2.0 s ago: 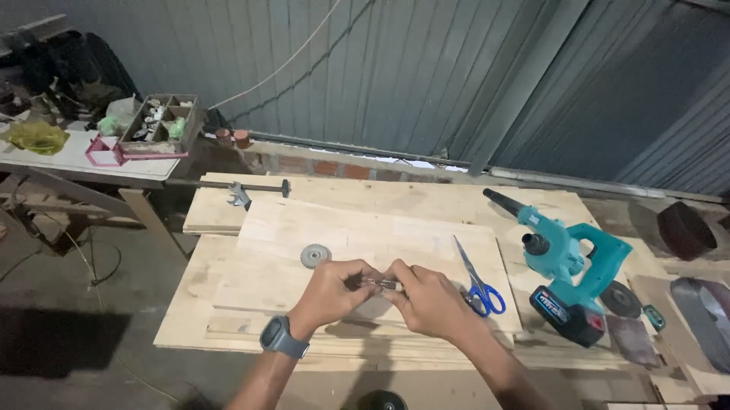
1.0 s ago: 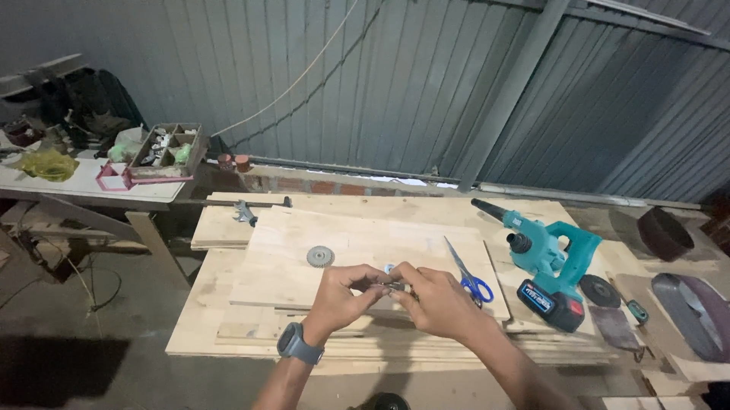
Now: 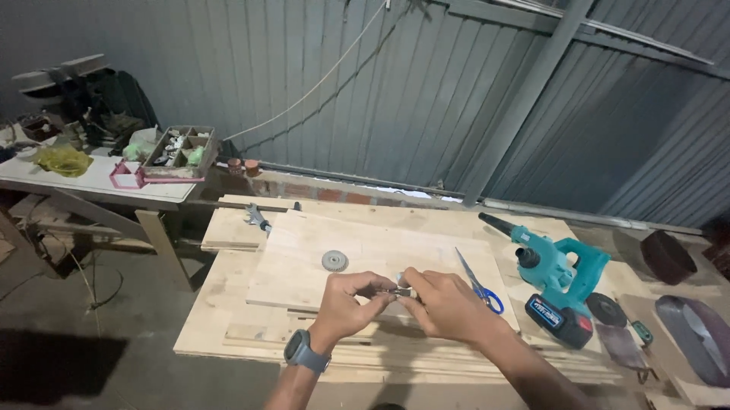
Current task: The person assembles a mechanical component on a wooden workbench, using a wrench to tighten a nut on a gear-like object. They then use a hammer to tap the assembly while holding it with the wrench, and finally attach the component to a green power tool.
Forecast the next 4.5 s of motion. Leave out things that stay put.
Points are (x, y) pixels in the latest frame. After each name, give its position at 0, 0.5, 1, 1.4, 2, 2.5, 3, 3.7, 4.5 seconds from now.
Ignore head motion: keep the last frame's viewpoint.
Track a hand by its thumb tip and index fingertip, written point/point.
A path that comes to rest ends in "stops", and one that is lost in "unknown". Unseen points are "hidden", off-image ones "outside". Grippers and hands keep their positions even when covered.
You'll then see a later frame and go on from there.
grey metal gear: (334, 261) (334, 261) (336, 261) (372, 271) (394, 285) (405, 288) (386, 271) (371, 236) (387, 258)
dark metal motor shaft: (403, 292) (393, 287) (404, 289) (403, 286) (414, 295) (412, 296) (400, 287) (362, 267) (385, 275)
left hand: (390, 297)/(396, 287) (381, 291)/(389, 280) (324, 258)/(325, 242) (374, 277)/(379, 258) (394, 295)/(397, 273) (406, 300)/(410, 278) (391, 283)/(388, 258) (366, 223)/(378, 213) (379, 235)/(395, 245)
right hand: (402, 302)/(408, 291) (397, 292)/(400, 288) (406, 296)/(403, 284) (408, 295)/(409, 288) (426, 305)/(420, 291) (419, 304)/(415, 283) (404, 293)/(401, 286) (361, 253)/(362, 251) (374, 263)/(370, 264)

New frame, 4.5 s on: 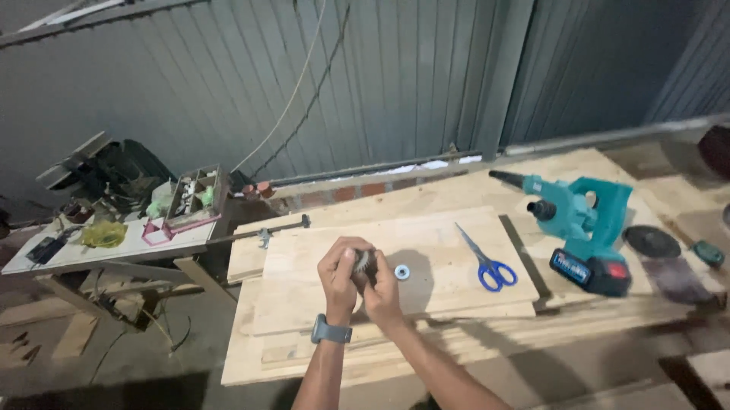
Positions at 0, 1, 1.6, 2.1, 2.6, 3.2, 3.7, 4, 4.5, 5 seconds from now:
grey metal gear: (363, 261) (349, 275) (342, 278) (324, 256) (337, 242) (357, 242) stops
dark metal motor shaft: (370, 277) (357, 288) (360, 297) (345, 268) (358, 267) (365, 266) (364, 266) hidden hidden hidden
small silver bearing: (401, 272) (401, 272) (401, 272) (401, 272) (401, 272) (401, 272) (407, 237) (358, 232) (352, 235) (357, 239)
left hand: (349, 241)/(373, 244) (325, 254)/(364, 261) (364, 275)/(359, 262) (347, 250)/(350, 245) (362, 239)/(363, 233) (382, 239)/(378, 235) stops
right hand: (358, 266)/(354, 269) (355, 282)/(350, 277) (352, 285)/(352, 280) (332, 262)/(333, 259) (359, 266)/(352, 255) (417, 255)/(404, 245) (410, 242)/(405, 230) (364, 238)/(358, 225) (356, 241)/(352, 230) (364, 244)/(359, 233)

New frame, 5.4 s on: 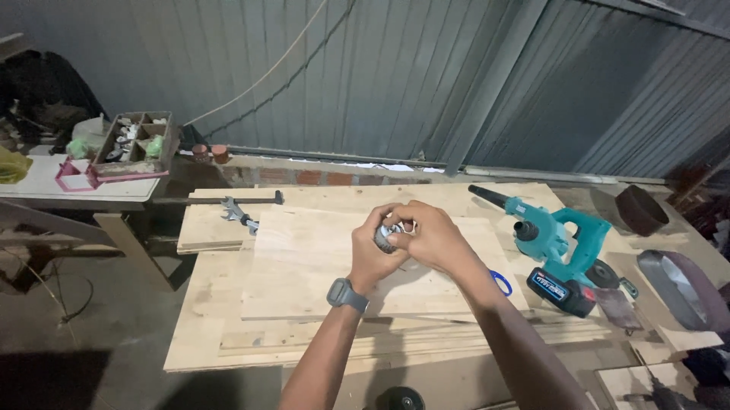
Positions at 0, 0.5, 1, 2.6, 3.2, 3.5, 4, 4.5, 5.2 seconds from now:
silver adjustable wrench: hidden hidden hidden hidden (411, 247) (410, 246) (413, 243) (439, 232) (415, 246)
left hand: (414, 241)/(400, 210) (409, 234)/(397, 220) (405, 234)/(395, 225) (402, 222)/(390, 214) (404, 224)/(386, 224) (399, 222)/(384, 226) (402, 222)/(386, 223) (401, 225)/(390, 218) (402, 225)/(389, 224)
right hand: (390, 237)/(389, 227) (451, 247)/(466, 225) (466, 267)/(488, 259) unknown

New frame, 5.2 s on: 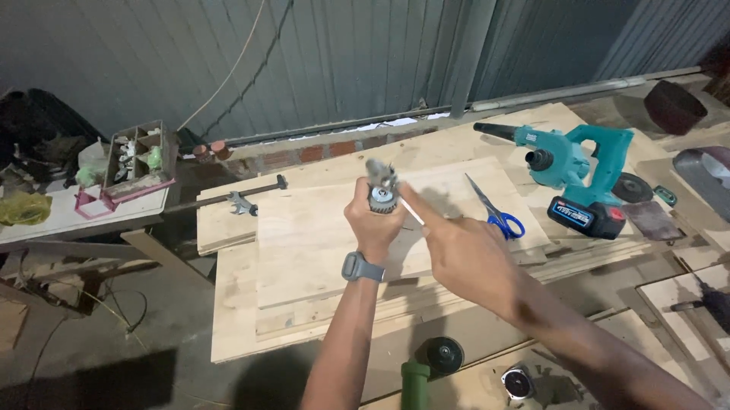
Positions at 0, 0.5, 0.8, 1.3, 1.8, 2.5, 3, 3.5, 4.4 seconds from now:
silver adjustable wrench: (411, 212) (403, 211) (412, 221) (419, 209) (427, 201) (405, 214) (408, 205) (417, 223) (422, 220)
right hand: (432, 231)/(400, 191) (430, 242)/(397, 206) (433, 244)/(402, 208) (437, 239)/(412, 191) (442, 242)/(423, 188) (429, 245)/(399, 199) (432, 242)/(404, 202) (438, 250)/(406, 214) (439, 238)/(420, 185)

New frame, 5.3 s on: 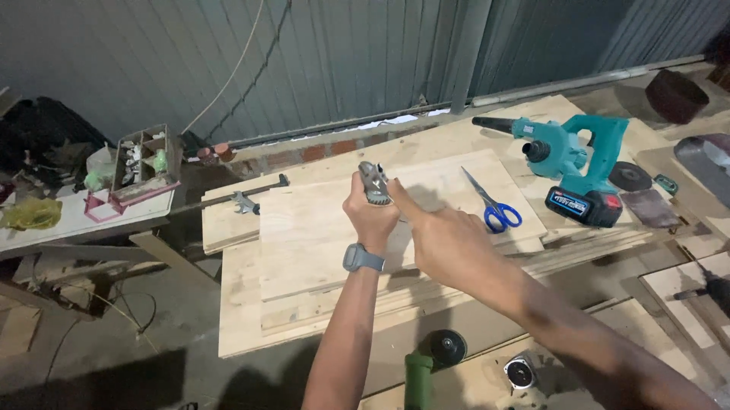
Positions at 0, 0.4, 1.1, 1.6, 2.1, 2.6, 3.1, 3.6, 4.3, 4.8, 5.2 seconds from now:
grey metal gear: (379, 195) (377, 193) (369, 194) (356, 181) (366, 199) (367, 203) (362, 199) (357, 201) (354, 200) (347, 207) (355, 201)
dark metal motor shaft: hidden hidden (375, 219) (365, 211) (369, 220) (369, 228) (367, 226) (362, 228) (364, 226) (360, 228) (363, 222)
small silver bearing: (376, 186) (376, 186) (369, 188) (357, 175) (367, 192) (367, 197) (363, 192) (360, 193) (360, 187) (321, 224) (321, 230)
silver adjustable wrench: (401, 212) (398, 200) (443, 205) (427, 228) stops
left hand: (388, 182)/(378, 187) (385, 178)/(376, 187) (384, 185)/(382, 180) (337, 160)/(358, 169) (362, 189)/(367, 183) (368, 210)/(357, 191) (362, 207)/(360, 194) (369, 199)/(340, 198) (365, 195)/(359, 182) (322, 234)/(321, 227) (333, 231)/(336, 211)
right hand: (419, 226)/(391, 189) (422, 230)/(395, 189) (444, 233)/(432, 194) (422, 242)/(422, 223) (361, 234)/(361, 217) (369, 242)/(357, 218) (369, 239)/(355, 209) (368, 240)/(352, 205) (357, 232)/(354, 211) (347, 236)/(362, 214) (349, 234)/(364, 211)

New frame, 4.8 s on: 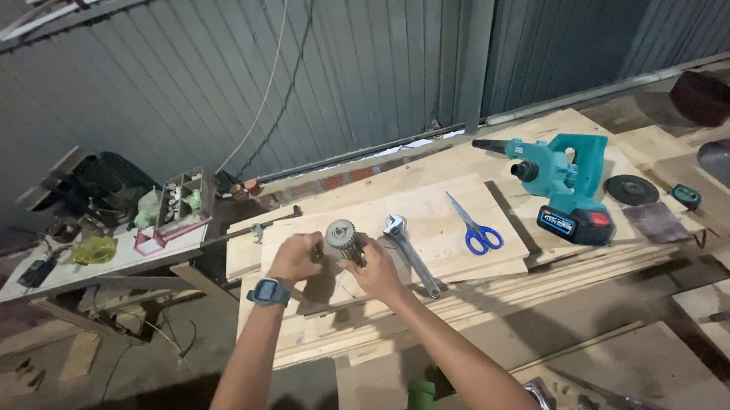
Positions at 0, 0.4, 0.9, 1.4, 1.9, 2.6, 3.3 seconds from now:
grey metal gear: (340, 233) (347, 227) (355, 220) (364, 222) (356, 223) stops
dark metal motor shaft: (352, 253) (355, 247) (355, 242) (366, 244) (359, 244) stops
silver adjustable wrench: (411, 254) (411, 254) (408, 249) (430, 252) (428, 248) (404, 230) (396, 222)
left hand: (319, 259)/(319, 252) (327, 256)/(330, 238) (365, 246)/(358, 242) (375, 245)/(364, 236) (367, 244)/(367, 226) (366, 245)/(367, 232) (370, 244)/(369, 218)
right hand: (339, 260)/(355, 240) (341, 258)/(357, 236) (396, 277)/(409, 237) (440, 279)/(438, 273) (431, 252)/(423, 250) (401, 237)/(392, 231) (397, 225)/(380, 216)

